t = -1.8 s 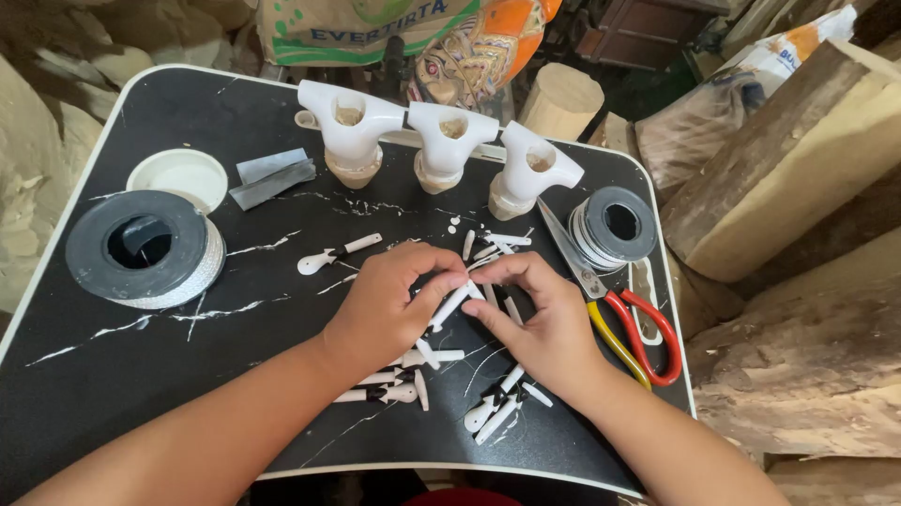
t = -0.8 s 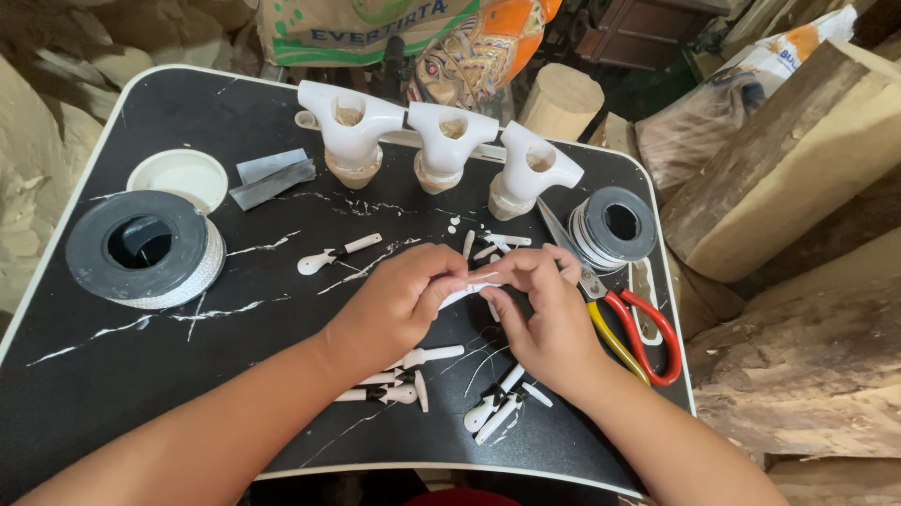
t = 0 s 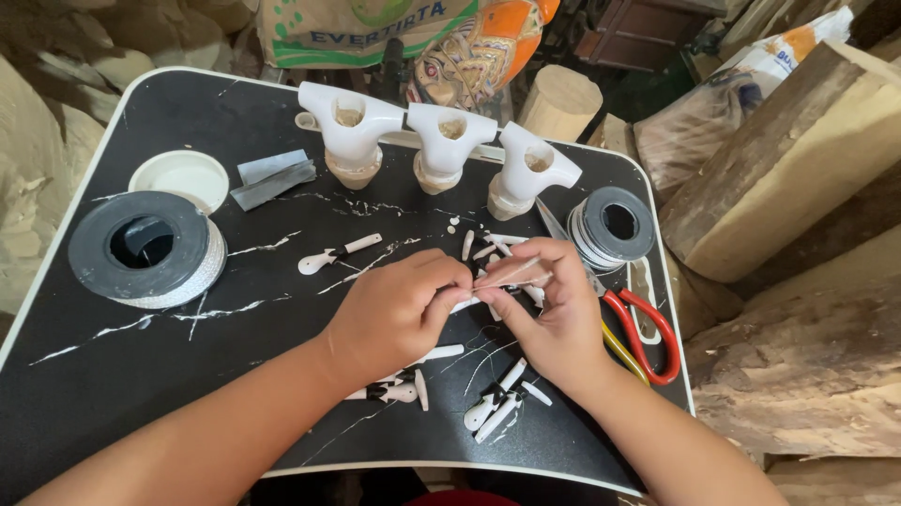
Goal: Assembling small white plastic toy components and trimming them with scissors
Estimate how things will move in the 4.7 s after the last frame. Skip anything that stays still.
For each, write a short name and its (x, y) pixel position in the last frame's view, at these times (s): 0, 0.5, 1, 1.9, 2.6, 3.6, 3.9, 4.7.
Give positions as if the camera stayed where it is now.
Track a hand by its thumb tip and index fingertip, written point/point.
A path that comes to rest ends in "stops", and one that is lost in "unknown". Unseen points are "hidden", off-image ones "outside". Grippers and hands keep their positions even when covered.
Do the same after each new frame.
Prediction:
white and black jointed puppet arm: (466, 302) (466, 307) (465, 311) (444, 325) (453, 311) (450, 312) (457, 315) (466, 317)
short length of white string: (504, 274) (505, 277) (494, 282) (446, 311) (469, 279) (456, 303) (471, 292) (480, 278)
left hand: (462, 282)/(465, 291) (472, 310)/(479, 302) (466, 308)/(475, 304) (467, 333)/(449, 326) (467, 279)/(467, 277) (442, 274)/(446, 295) (462, 279)/(468, 286) (469, 289)/(466, 284)
right hand: (480, 296)/(514, 252) (495, 288)/(517, 261) (486, 286)/(507, 272) (454, 313)/(476, 298) (464, 297)/(501, 262) (484, 319)/(491, 276) (470, 301)/(498, 269) (479, 283)/(495, 259)

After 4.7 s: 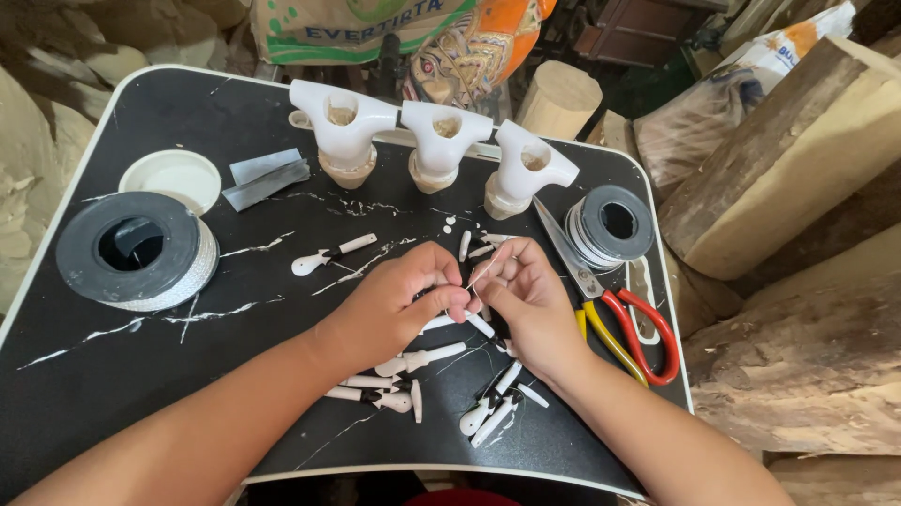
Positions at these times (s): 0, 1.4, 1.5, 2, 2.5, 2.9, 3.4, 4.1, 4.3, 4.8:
short length of white string: (476, 278) (453, 282) (454, 282) (459, 296) (449, 303) (454, 303) (442, 297) stops
left hand: (464, 290)/(461, 285) (457, 289)/(454, 238) (453, 289)/(452, 240) (447, 299)/(465, 260) (432, 293)/(456, 250) (447, 305)/(458, 255) (421, 277)/(427, 279) (401, 267)/(412, 274) (404, 271)/(415, 278) (402, 273)/(413, 281)
right hand: (475, 284)/(491, 259) (468, 291)/(485, 238) (464, 293)/(480, 239) (466, 296)/(481, 252) (469, 298)/(478, 270) (471, 295)/(472, 270) (473, 323)/(463, 276) (484, 321)/(452, 282) (490, 325)/(451, 286) (496, 329)/(454, 291)

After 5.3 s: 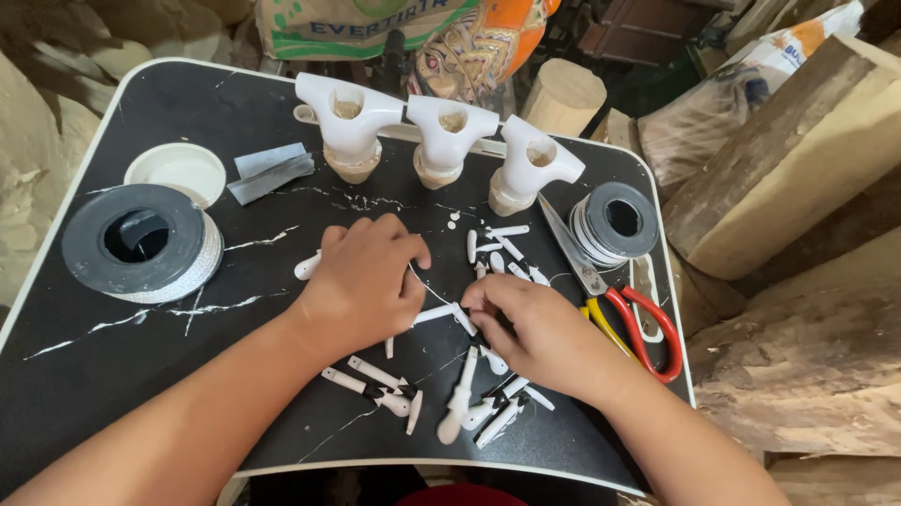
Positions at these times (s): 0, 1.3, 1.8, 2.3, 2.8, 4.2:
short length of white string: (435, 291) (454, 323) (454, 325) (457, 325) (465, 329) (462, 301)
left hand: (414, 278)/(419, 272) (431, 306)/(416, 315) (433, 304)/(411, 317) (434, 302)/(415, 309) (438, 297)/(425, 292) (437, 278)/(461, 270)
right hand: (474, 318)/(466, 306) (464, 316)/(462, 318) (468, 314)/(463, 320) (461, 311)/(464, 315) (465, 309)/(476, 317) (472, 315)/(495, 318)

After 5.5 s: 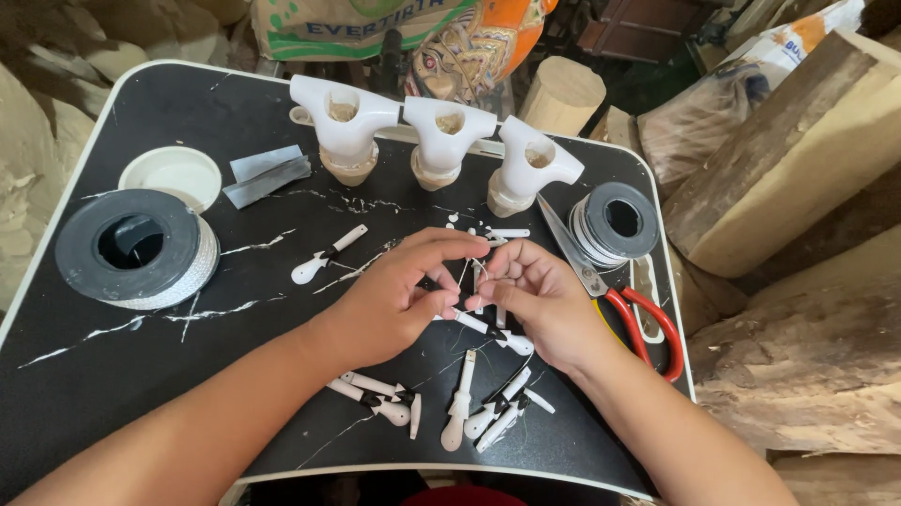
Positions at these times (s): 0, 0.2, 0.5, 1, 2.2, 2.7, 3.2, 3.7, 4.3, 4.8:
white and black jointed puppet arm: (465, 319) (467, 321) (469, 322) (452, 328) (444, 319) (439, 302) (444, 299) (460, 297) stops
short length of white string: (469, 274) (474, 281) (476, 298) (456, 289) (463, 298) (436, 287) (433, 283) (451, 290) (480, 294) (464, 298)
left hand: (448, 294)/(486, 255) (453, 298)/(473, 254) (461, 305)/(453, 241) (453, 296)/(428, 226) (462, 294)/(464, 293) (406, 252)/(406, 260) (394, 251)/(391, 264) (403, 278)/(393, 284) (454, 288)/(434, 274) (456, 289)/(444, 288)
right hand: (479, 289)/(484, 268) (479, 286)/(475, 263) (476, 285)/(472, 273) (465, 311)/(456, 286) (471, 297)/(472, 299) (459, 314)/(460, 315) (470, 322)/(477, 320) (498, 314)/(510, 313) (496, 296)/(493, 285) (473, 309)/(473, 303)

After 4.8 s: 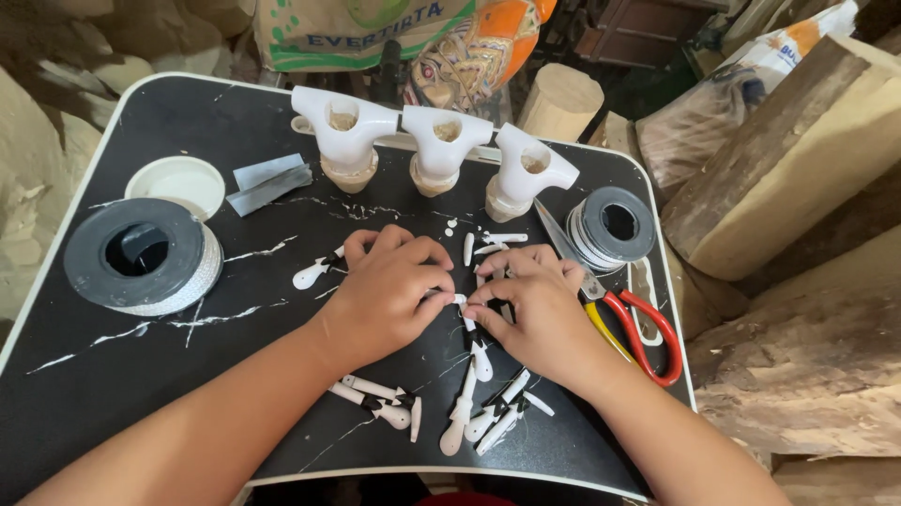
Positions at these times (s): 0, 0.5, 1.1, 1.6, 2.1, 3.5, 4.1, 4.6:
white and black jointed puppet arm: (462, 304) (463, 310) (462, 315) (464, 315) (466, 315) (483, 314) (482, 311) (481, 301)
short length of white string: (463, 304) (470, 305) (469, 310) (471, 310) (460, 302) (525, 360) (530, 354) (445, 286)
left hand: (455, 295)/(443, 294) (456, 291)/(433, 308) (438, 299)/(438, 310) (423, 293)/(437, 308) (458, 321)/(461, 299) (481, 327)/(489, 301) (468, 308)/(474, 299) (444, 292)/(442, 287)
right hand: (472, 315)/(472, 308) (478, 314)/(487, 314) (480, 317)/(492, 318) (480, 320)/(492, 320) (470, 304)/(471, 303) (491, 304)/(526, 235) (506, 288)/(523, 245) (537, 270)/(554, 232)

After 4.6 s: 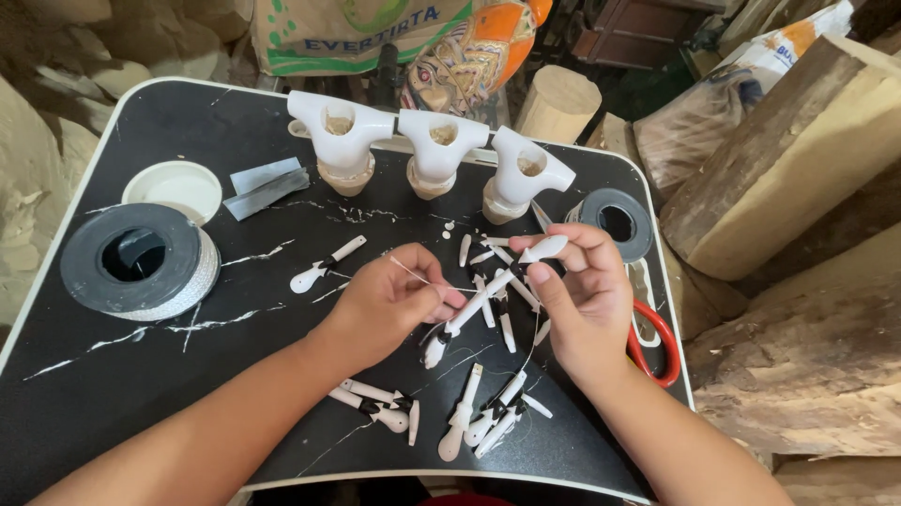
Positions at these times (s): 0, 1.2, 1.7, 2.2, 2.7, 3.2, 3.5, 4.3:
white and black jointed puppet arm: (479, 299) (480, 290) (477, 295) (464, 287) (465, 291) (471, 289) (473, 288) (454, 307)
short length of white string: (443, 285) (531, 351) (477, 332) (467, 297) (468, 301) (476, 296) (475, 294) (462, 300)
left hand: (442, 291)/(440, 286) (464, 304)/(466, 294) (465, 309)/(468, 301) (459, 295)/(459, 285) (458, 296)/(459, 291) (458, 295)/(461, 308) (452, 290)/(457, 305) (451, 282)/(456, 263)
right hand: (534, 268)/(551, 230) (525, 285)/(548, 237) (520, 268)/(539, 216) (458, 309)/(470, 290) (477, 294)/(478, 295) (487, 285)/(486, 293) (494, 279)/(492, 287) (476, 300)/(458, 288)

